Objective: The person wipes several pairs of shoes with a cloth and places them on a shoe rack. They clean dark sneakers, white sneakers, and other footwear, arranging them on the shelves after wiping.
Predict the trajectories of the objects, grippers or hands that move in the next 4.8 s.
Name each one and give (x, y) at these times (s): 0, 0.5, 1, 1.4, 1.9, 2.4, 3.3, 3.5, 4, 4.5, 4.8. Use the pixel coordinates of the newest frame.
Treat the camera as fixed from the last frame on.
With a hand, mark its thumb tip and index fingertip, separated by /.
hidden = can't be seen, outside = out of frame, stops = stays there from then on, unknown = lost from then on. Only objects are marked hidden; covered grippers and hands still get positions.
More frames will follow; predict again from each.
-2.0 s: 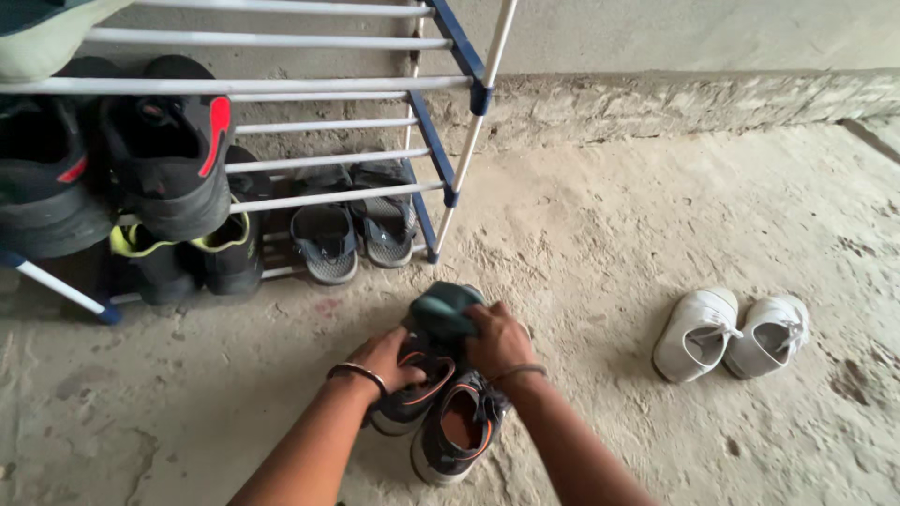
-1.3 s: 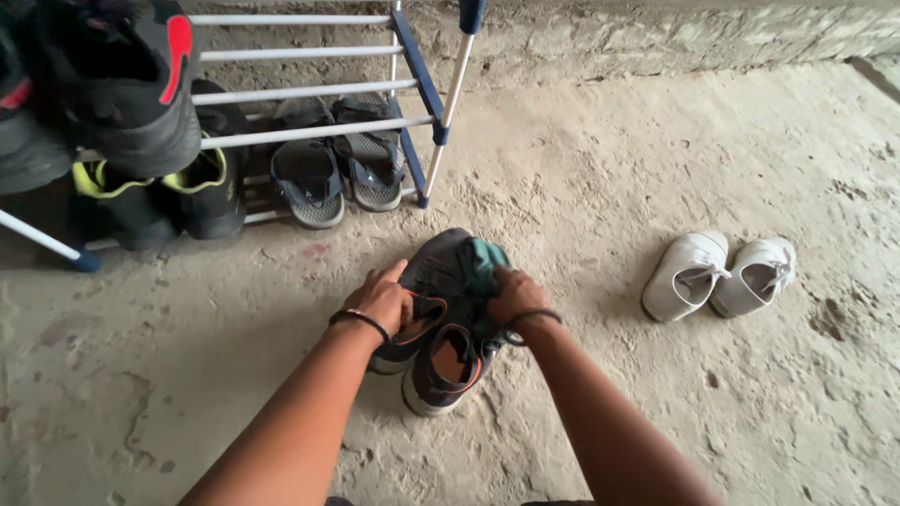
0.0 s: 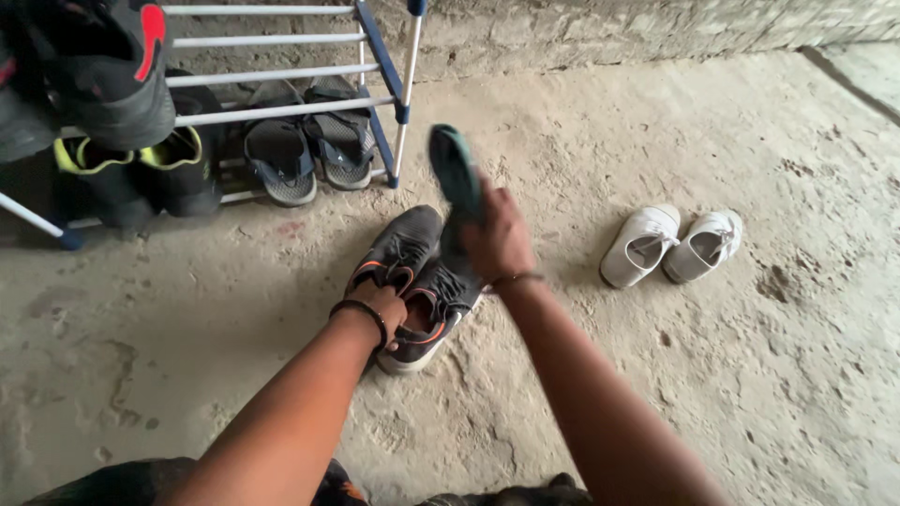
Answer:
dark gray sneaker with orange trim: (394, 261) (389, 267) (390, 271) (392, 260) (403, 259) (391, 280) (467, 187) (425, 244) (441, 249) (400, 295) (403, 284)
dark gray sneaker with orange trim: (433, 309) (424, 312) (421, 319) (421, 307) (446, 296) (449, 284) (603, 65) (487, 243) (568, 89) (491, 319) (486, 317)
teal cloth: (456, 180) (505, 279) (462, 253) (503, 115) (509, 254) (565, 337) stops
left hand: (387, 350)/(391, 324) (360, 351)/(370, 324) (361, 322)/(367, 317) (360, 308)/(363, 304) (420, 307)/(415, 291) (432, 323)/(436, 303) (460, 214)/(469, 216) (427, 282)/(431, 266) (429, 240)/(424, 247) (373, 327)/(373, 328) (392, 320)/(397, 316)
right hand: (467, 230)/(469, 183) (507, 266)/(511, 231) (475, 275)/(483, 258) (489, 195)/(486, 177) (531, 240)/(530, 214) (451, 332)/(454, 299) (568, 144)/(572, 135) (485, 306)/(479, 279) (577, 134)/(576, 126) (481, 341)/(479, 338) (452, 308)/(453, 304)

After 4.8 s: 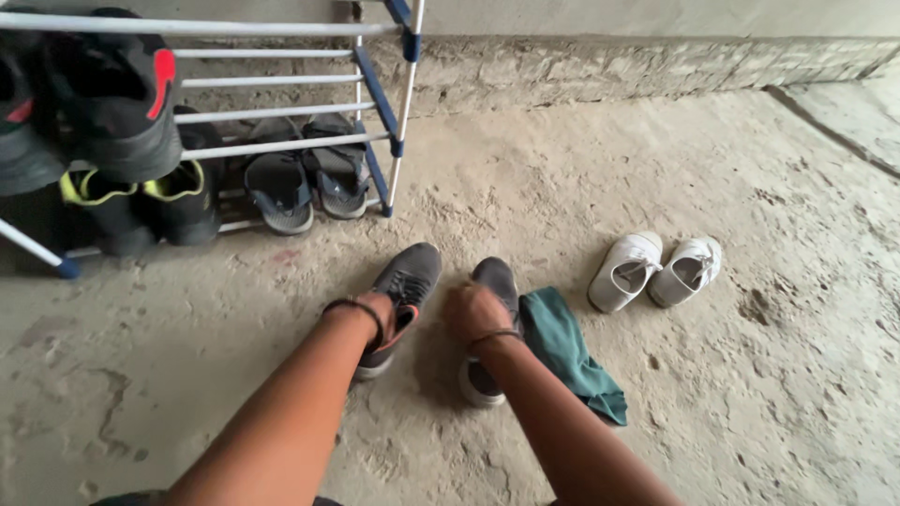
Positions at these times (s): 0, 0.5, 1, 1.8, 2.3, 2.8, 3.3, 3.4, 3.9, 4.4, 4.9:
dark gray sneaker with orange trim: (401, 298) (405, 310) (496, 196) (493, 163) (416, 328) (416, 328) (416, 328) (416, 328) (421, 328) stops
left hand: (390, 333)/(395, 330) (333, 348)/(332, 338) (338, 333)/(332, 325) (346, 321)/(343, 320) (356, 331)/(352, 325) (367, 334)/(364, 330) (376, 329)/(376, 324) (382, 325)/(385, 320) (416, 319)/(425, 301) (424, 318)/(431, 302) (430, 318)/(429, 313)
right hand: (449, 321)/(450, 317) (395, 365)/(413, 356) (505, 203)/(510, 201) (475, 234)/(476, 235) (453, 306)/(463, 313) (499, 333)/(510, 316) (500, 283)/(502, 286) (474, 286)/(480, 289) (441, 316)/(442, 307) (440, 311)/(442, 313) (445, 310)/(448, 315)

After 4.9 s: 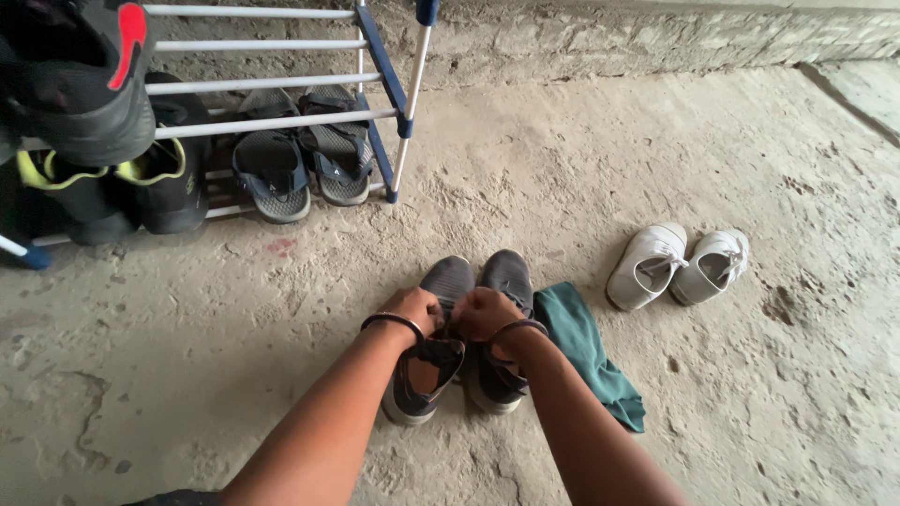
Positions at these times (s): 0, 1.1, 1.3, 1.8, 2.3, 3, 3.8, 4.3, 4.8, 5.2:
dark gray sneaker with orange trim: (432, 340) (432, 338) (432, 337) (433, 339) (434, 337) (431, 336) (436, 338) (441, 344) (443, 345) (451, 349)
left hand: (439, 321)/(438, 316) (438, 316)/(435, 316) (434, 310)/(433, 310) (434, 304)/(435, 305) (436, 324)/(445, 311) (405, 273)/(397, 270) (431, 320)/(432, 321) (435, 324)/(439, 320) stops
right hand: (456, 315)/(458, 320) (479, 341)/(480, 349) (471, 332)/(480, 343) (446, 333)/(460, 325) (486, 262)/(488, 272) (456, 335)/(451, 318) (476, 331)/(485, 328) (466, 343)/(475, 332) (483, 318)/(483, 321) (491, 334)/(492, 334)

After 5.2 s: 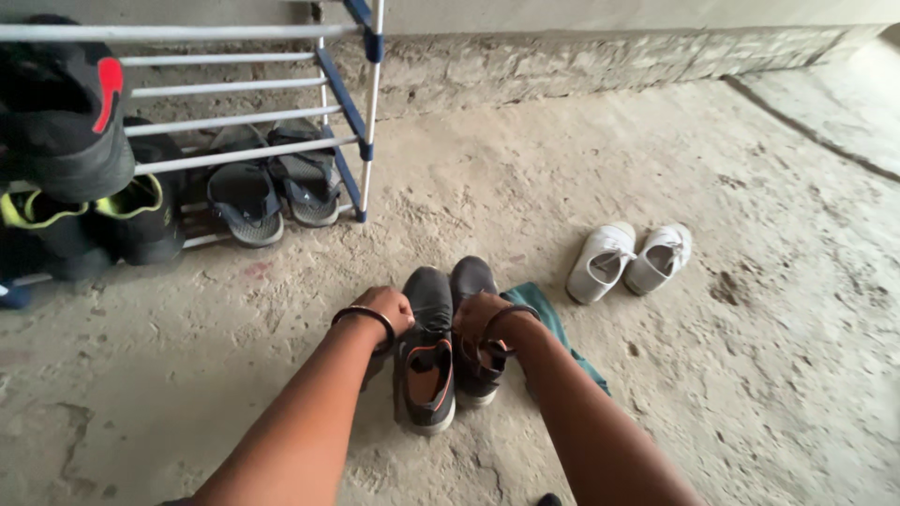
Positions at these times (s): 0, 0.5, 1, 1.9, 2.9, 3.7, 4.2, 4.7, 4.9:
dark gray sneaker with orange trim: (426, 347) (460, 311) (468, 314) (404, 299) (391, 338) stops
left hand: (408, 321)/(409, 317) (457, 246)/(455, 254) (471, 197)/(471, 196) (411, 249)/(406, 240) (404, 302)/(404, 295) (405, 310)/(406, 302) (408, 308)/(404, 302) (411, 309)/(408, 307) (409, 322)/(402, 326)
right hand: (463, 330)/(464, 330) (494, 240)/(485, 254) (504, 207)/(490, 210) (431, 255)/(429, 254) (415, 298)/(414, 294) (409, 315)/(416, 301) (417, 316)/(428, 303) (420, 315)/(426, 300) (424, 309)/(428, 301)

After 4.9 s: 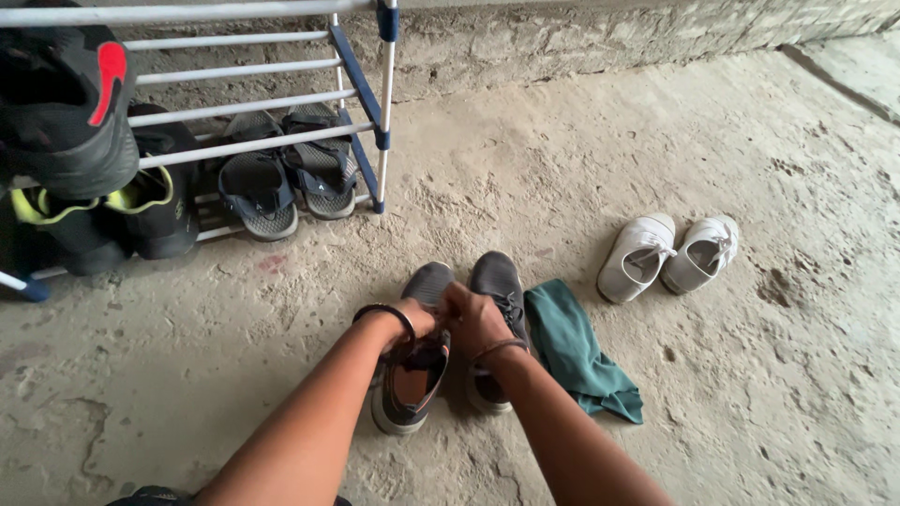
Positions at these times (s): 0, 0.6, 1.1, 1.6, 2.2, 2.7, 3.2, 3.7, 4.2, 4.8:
dark gray sneaker with orange trim: (415, 349) (417, 350) (417, 350) (422, 348) (427, 344) (430, 307) (426, 296) (427, 293) (424, 279) (411, 277)
dark gray sneaker with orange trim: (496, 320) (496, 320) (496, 320) (496, 320) (495, 324) (488, 303) (487, 293) (486, 304) (479, 304) (454, 313)
teal cloth: (577, 353) (577, 353) (577, 353) (577, 353) (577, 353) (577, 353) (577, 353) (567, 332) (541, 273) (482, 304)
left hand: (429, 327)/(423, 329) (423, 335)/(424, 342) (428, 328)/(427, 333) (408, 320)/(402, 313) (400, 330)/(401, 317) (420, 324)/(415, 302) (428, 333)/(439, 318) (450, 370)/(460, 335) (424, 319)/(426, 328) (434, 332)/(425, 325)
right hand: (444, 317)/(449, 308) (440, 350)/(446, 356) (440, 336)/(443, 339) (460, 337)/(463, 336) (483, 350)/(480, 333) (462, 354)/(480, 326) (464, 333)/(465, 322) (548, 364)/(580, 309) (548, 252)/(559, 217) (494, 300)/(501, 293)

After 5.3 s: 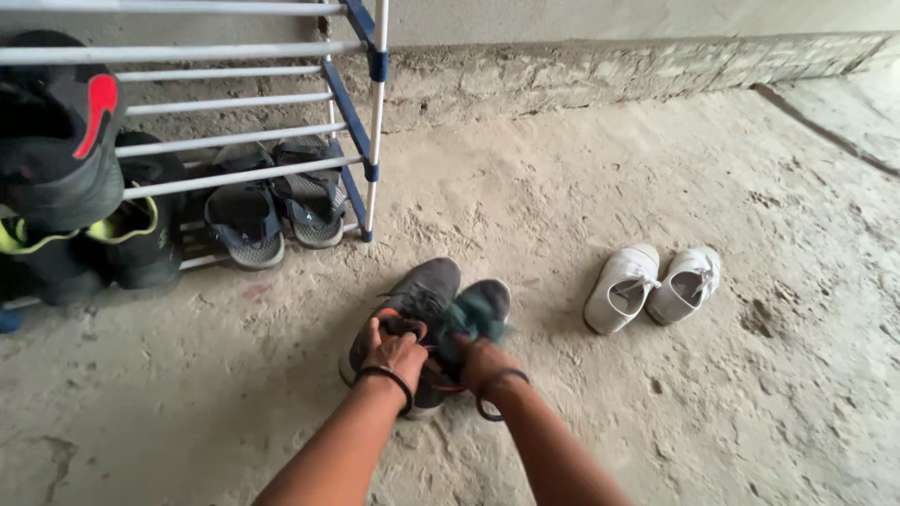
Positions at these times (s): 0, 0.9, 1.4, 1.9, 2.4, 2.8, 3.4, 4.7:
dark gray sneaker with orange trim: (408, 309) (412, 315) (467, 346) (403, 300) (406, 308) (477, 174) (413, 325) (119, 351)
dark gray sneaker with orange trim: (457, 342) (456, 354) (509, 302) (460, 317) (464, 320) (556, 176) (471, 332) (489, 237)
teal cloth: (471, 323) (488, 347) (536, 263) (564, 386) stops
left hand: (416, 358)/(417, 358) (427, 378)/(421, 365) (496, 280)/(474, 290) (424, 359)/(432, 331) (408, 349)/(419, 345) (444, 262)/(463, 256) (379, 388)/(391, 366) (126, 247)/(184, 227)
right hand: (469, 341)/(464, 314) (487, 348)/(500, 326) (559, 281)/(558, 266) (502, 322)/(505, 301) (447, 357)/(448, 340) (539, 263)/(530, 244) (456, 380)/(458, 363) (561, 241)/(534, 159)

